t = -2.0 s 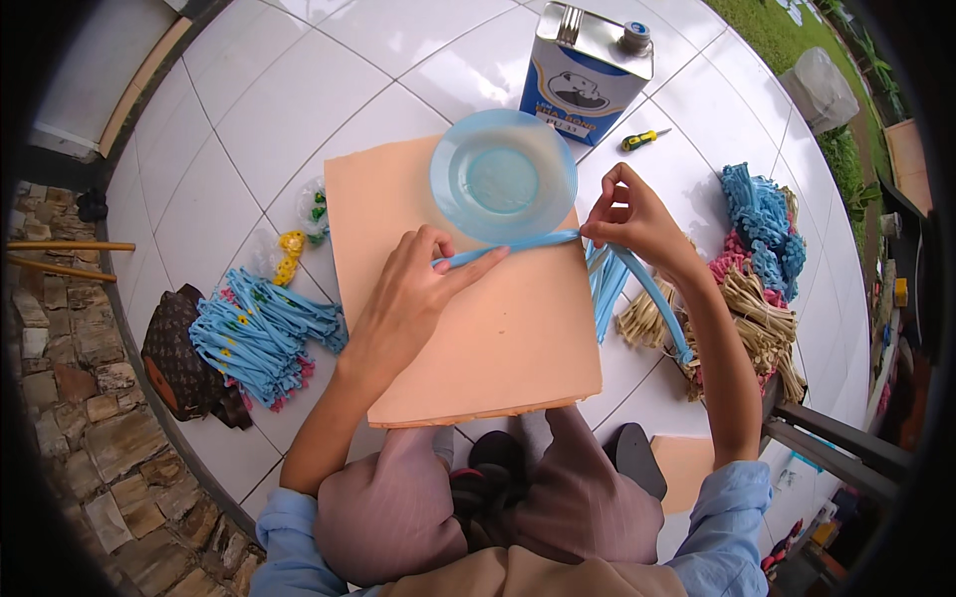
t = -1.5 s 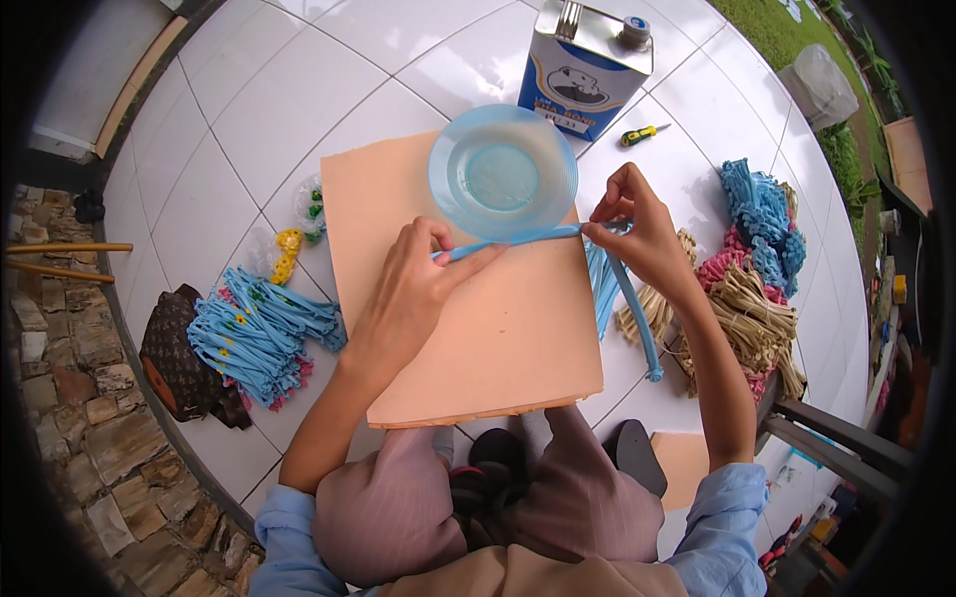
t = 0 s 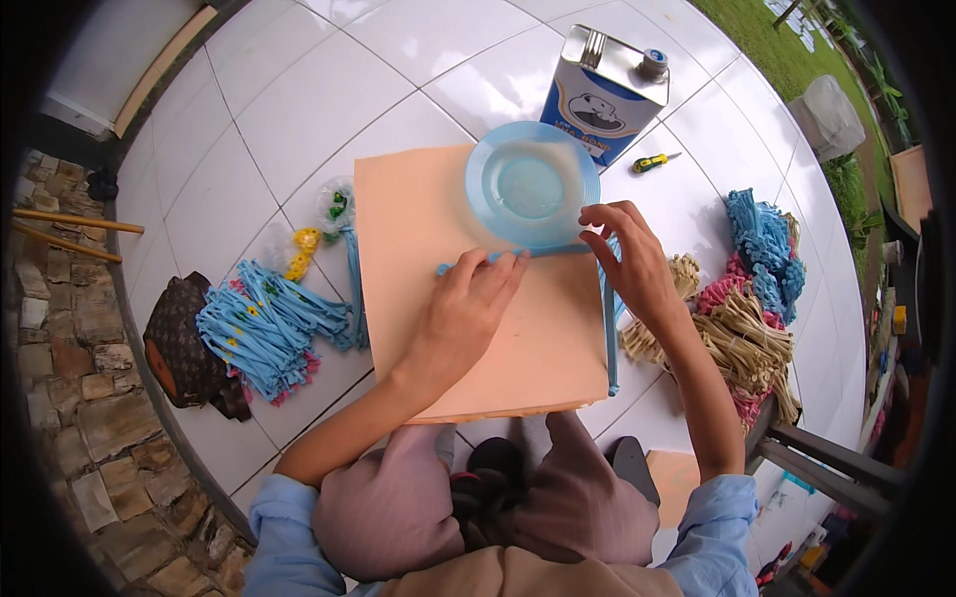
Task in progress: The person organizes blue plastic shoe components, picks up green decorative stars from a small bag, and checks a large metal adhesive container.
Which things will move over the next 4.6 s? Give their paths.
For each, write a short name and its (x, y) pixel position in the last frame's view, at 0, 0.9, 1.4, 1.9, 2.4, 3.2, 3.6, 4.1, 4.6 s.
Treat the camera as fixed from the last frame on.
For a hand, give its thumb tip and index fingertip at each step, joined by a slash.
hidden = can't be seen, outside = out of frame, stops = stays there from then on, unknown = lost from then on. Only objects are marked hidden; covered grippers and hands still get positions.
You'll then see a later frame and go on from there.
light blue plastic sandal strap: (592, 248) (586, 250) (584, 250) (582, 250) (586, 249) (601, 248) (622, 284) (713, 232) (255, 299)
right hand: (587, 238)/(591, 210) (534, 201)/(514, 187) (540, 204)/(511, 199) (600, 256)/(576, 232) (596, 284)/(574, 249) (630, 256)/(627, 227) (644, 282)/(657, 265) (718, 320)/(811, 163) (260, 183)/(250, 32)

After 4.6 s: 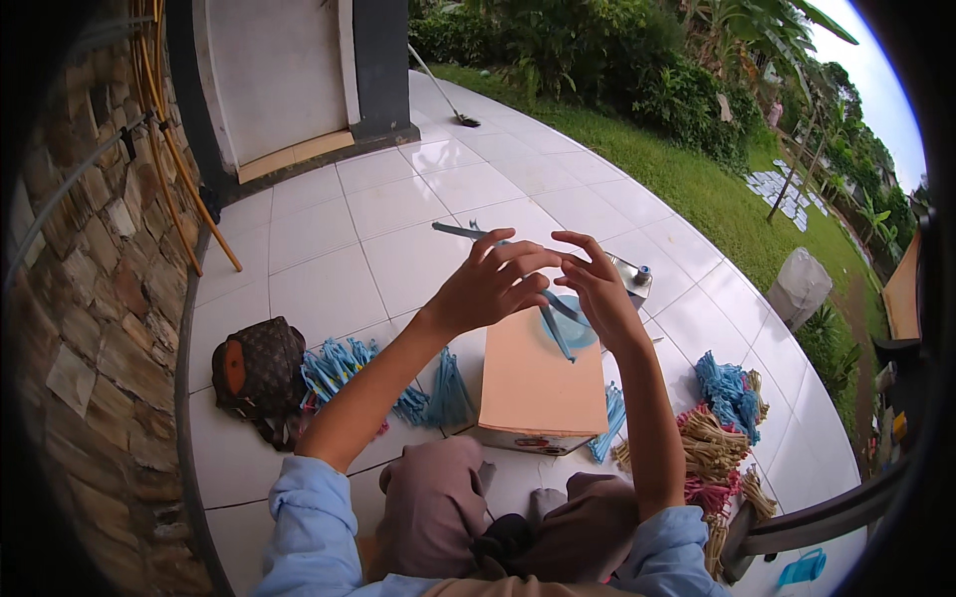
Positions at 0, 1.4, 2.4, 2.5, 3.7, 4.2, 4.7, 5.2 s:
light blue plastic sandal strap: (538, 287) (642, 370) (602, 373) stops
left hand: (543, 298)/(551, 284) (594, 311)/(577, 269) (539, 376)/(561, 368) (539, 376)/(561, 367) (539, 378)/(563, 371) (553, 383)/(578, 369) (553, 385)/(579, 372) (570, 377)/(570, 367)
right hand: (567, 263)/(557, 239) (660, 357)/(690, 318) (604, 376)/(630, 330) (604, 376)/(630, 330) (600, 376)/(620, 331) (601, 375)/(621, 338) (603, 378)/(617, 351) (603, 381)/(613, 370)

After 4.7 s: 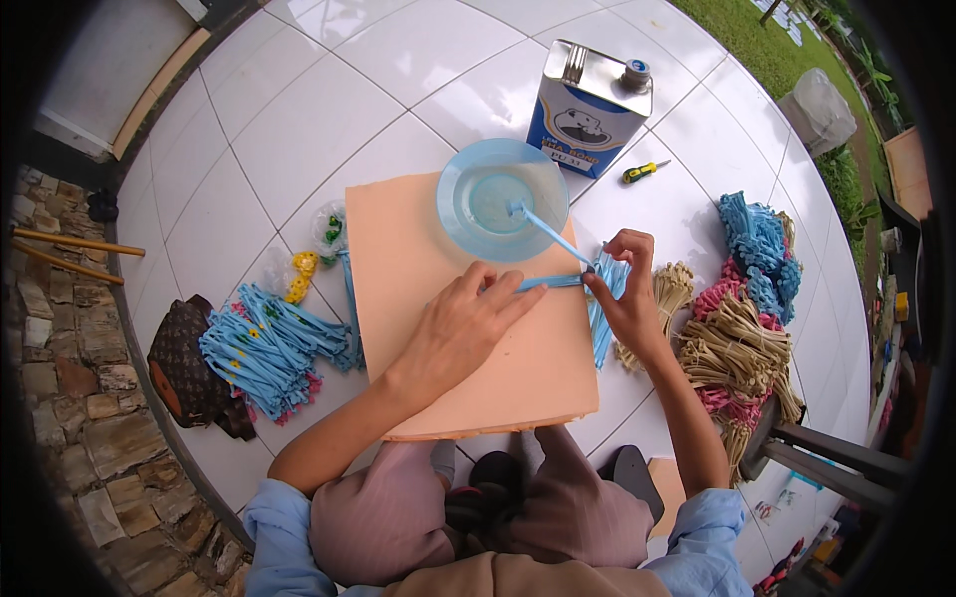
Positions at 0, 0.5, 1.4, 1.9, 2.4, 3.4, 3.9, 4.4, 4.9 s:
light blue plastic sandal strap: (583, 276) (587, 274) (588, 275) (559, 291) (565, 286) (568, 271) (565, 268) (566, 268) (577, 271)
left hand: (497, 316)/(540, 286) (523, 304)/(520, 283) (516, 318)/(542, 283) (506, 327)/(544, 288) (535, 325)/(539, 295) (515, 326)/(512, 288) (510, 319)/(507, 278) (504, 316)/(511, 276) (492, 315)/(508, 294)
right hand: (586, 278)/(607, 233) (588, 284)/(604, 281) (610, 266)/(641, 247) (514, 230)/(491, 214) (517, 220)/(502, 205) (582, 312)/(567, 282) (574, 310)/(554, 278) (574, 315)/(557, 274) (592, 280)/(597, 262)

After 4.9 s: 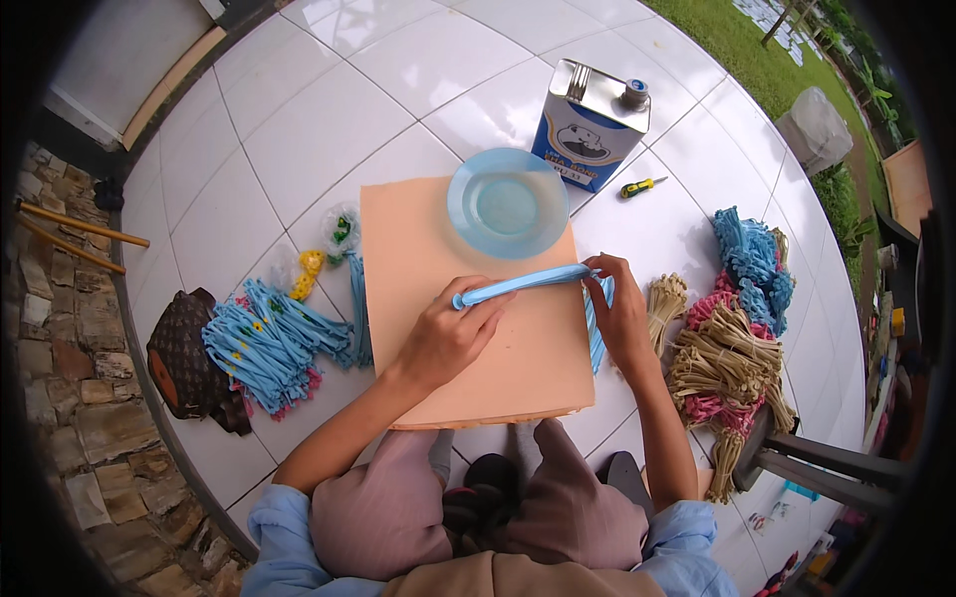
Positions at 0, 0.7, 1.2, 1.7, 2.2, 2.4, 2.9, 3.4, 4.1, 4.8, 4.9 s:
light blue plastic sandal strap: (575, 272) (487, 410) (181, 280) (364, 322) hidden hidden hidden hidden hidden hidden hidden
small clear bag of green decorations: (341, 231) (341, 231) (341, 231) (341, 231) (341, 231) (341, 231) (308, 224) (205, 219) (422, 342) (416, 346) (402, 345)
left hand: (495, 311)/(511, 291) (276, 414)/(283, 359) (168, 309)/(192, 292) (345, 307)/(359, 305) (298, 255)/(300, 243) (326, 227)/(332, 214) (315, 242)/(312, 221) (266, 195)/(228, 157) (443, 308)/(421, 287) (428, 295)/(410, 276) (425, 288)/(409, 268)
right hand: (589, 282)/(594, 265) (526, 402)/(536, 393) (201, 280)/(185, 210) (373, 316)/(395, 293) (369, 265)/(382, 245) (375, 236)/(378, 220) (329, 244)/(328, 219) (269, 162)/(233, 80) (452, 304)/(447, 270) (446, 305)/(447, 267) (446, 286)/(461, 251)

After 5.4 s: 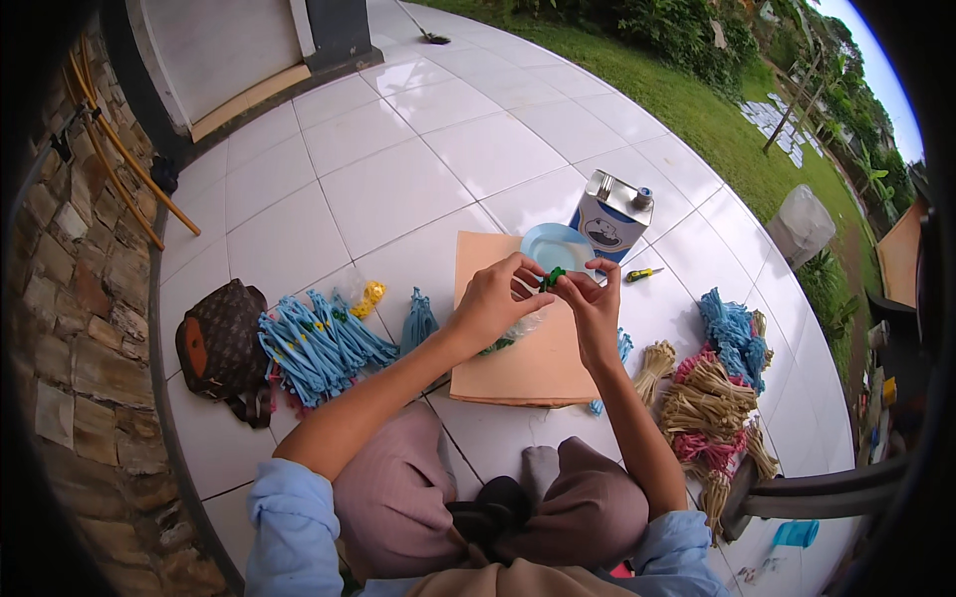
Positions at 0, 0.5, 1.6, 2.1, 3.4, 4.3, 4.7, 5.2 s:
small clear bag of green decorations: (508, 331) (508, 331) (508, 331) (493, 317) (496, 316) (482, 300) (482, 300) (486, 313)
green flower-shaped decoration: (551, 278) (577, 308) (570, 329) stops
cluster of green flower-shaped decorations: hidden hidden hidden hidden (513, 304) (546, 346) stops
left hand: (546, 297)/(540, 282) (552, 329)/(557, 321) (553, 338)/(556, 331) (483, 308)/(485, 301) (496, 296)/(492, 273) (552, 316)/(549, 304) (548, 333)/(545, 324) (476, 307)/(464, 265)
right hand: (564, 276)/(586, 265) (583, 307)/(604, 286) (574, 327)/(587, 299) (512, 307)/(512, 283) (519, 305)/(533, 283) (569, 306)/(586, 278) (565, 330)/(572, 305) (503, 298)/(527, 266)

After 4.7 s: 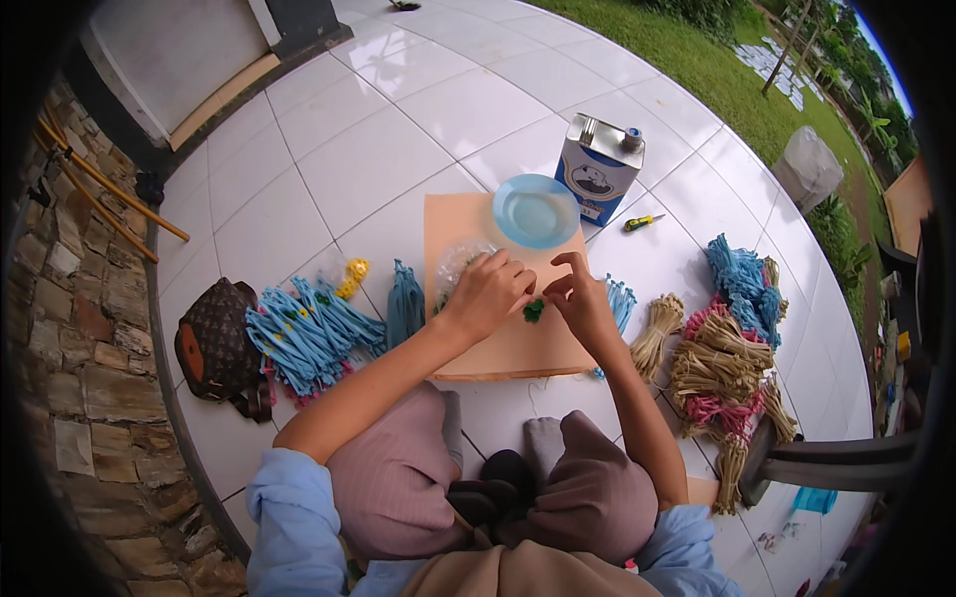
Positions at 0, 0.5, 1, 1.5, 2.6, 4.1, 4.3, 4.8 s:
small clear bag of green decorations: (460, 269) (461, 282) (372, 235) (380, 257) stops
green flower-shaped decoration: (533, 274) (528, 277) (524, 281) (524, 281) (524, 281) (524, 281) (523, 278) (532, 254)
left hand: (532, 298)/(527, 288) (452, 276)/(436, 233) (368, 247)/(349, 216) (377, 243)/(365, 223) (511, 245)/(491, 200) (520, 253)/(486, 206) (523, 286)/(517, 261) (525, 266)/(524, 254)
right hand: (554, 293)/(557, 265) (477, 264)/(502, 226) (385, 231)/(384, 198) (385, 225)/(362, 191) (550, 238)/(530, 228) (579, 224)/(568, 207) (601, 242)/(594, 227) (564, 266)/(558, 247)

